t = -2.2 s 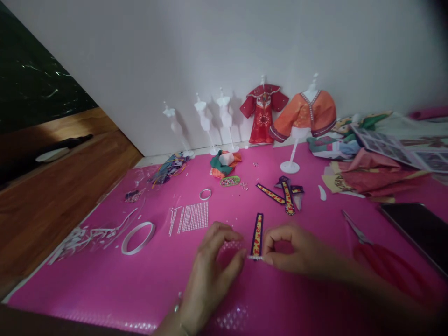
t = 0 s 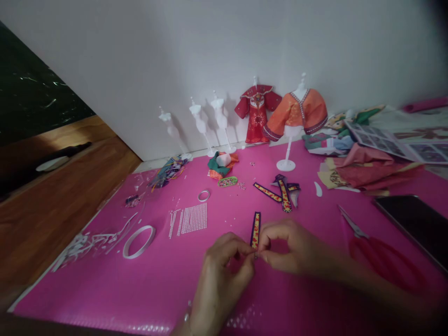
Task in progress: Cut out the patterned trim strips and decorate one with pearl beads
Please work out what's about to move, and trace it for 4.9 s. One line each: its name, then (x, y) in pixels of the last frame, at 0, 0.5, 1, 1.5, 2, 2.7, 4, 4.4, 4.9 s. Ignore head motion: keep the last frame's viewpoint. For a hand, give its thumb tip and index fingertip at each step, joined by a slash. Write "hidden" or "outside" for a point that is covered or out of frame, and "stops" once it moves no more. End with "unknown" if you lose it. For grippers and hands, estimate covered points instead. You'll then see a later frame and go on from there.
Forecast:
left hand: (247, 256)/(256, 263) (247, 255)/(255, 261) (229, 232)/(235, 239) (220, 227)/(224, 232) (254, 251)/(258, 253) (255, 255)/(252, 258) (251, 249)/(259, 254) (245, 248)/(253, 255) (249, 250)/(255, 256)

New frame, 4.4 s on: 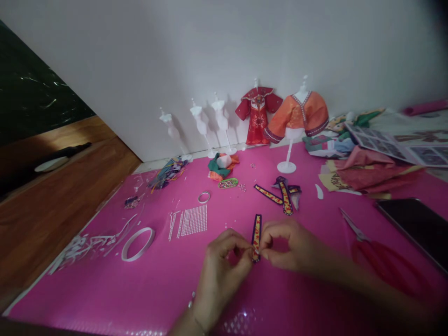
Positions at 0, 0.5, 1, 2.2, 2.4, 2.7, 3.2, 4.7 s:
thin strip of adhesive pearl beads: (258, 251) (258, 251) (257, 244) stops
left hand: (247, 251)/(255, 259) (250, 253)/(257, 260) (248, 245)/(254, 252) (221, 220)/(226, 223) (223, 221)/(228, 223) (223, 220)/(227, 223) (224, 221)/(229, 225) (230, 218)/(226, 217)
right hand: (264, 253)/(264, 261) (264, 252)/(265, 261) (265, 249)/(264, 255) (265, 244)/(266, 251) (265, 243)/(266, 250) stops

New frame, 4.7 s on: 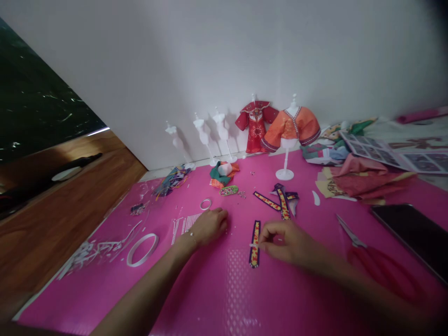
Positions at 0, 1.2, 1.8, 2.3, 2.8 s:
thin strip of adhesive pearl beads: (254, 245) (253, 246) (198, 254) (191, 258) (191, 257)
left hand: (230, 224)/(227, 223) (250, 249)/(246, 252) (182, 264)/(181, 274) (182, 269)/(174, 278) (184, 265)/(179, 273)
right hand: (263, 246)/(263, 251) (260, 248)/(259, 253) (256, 250)/(250, 253) (257, 262)/(255, 270) (229, 297)/(225, 305)

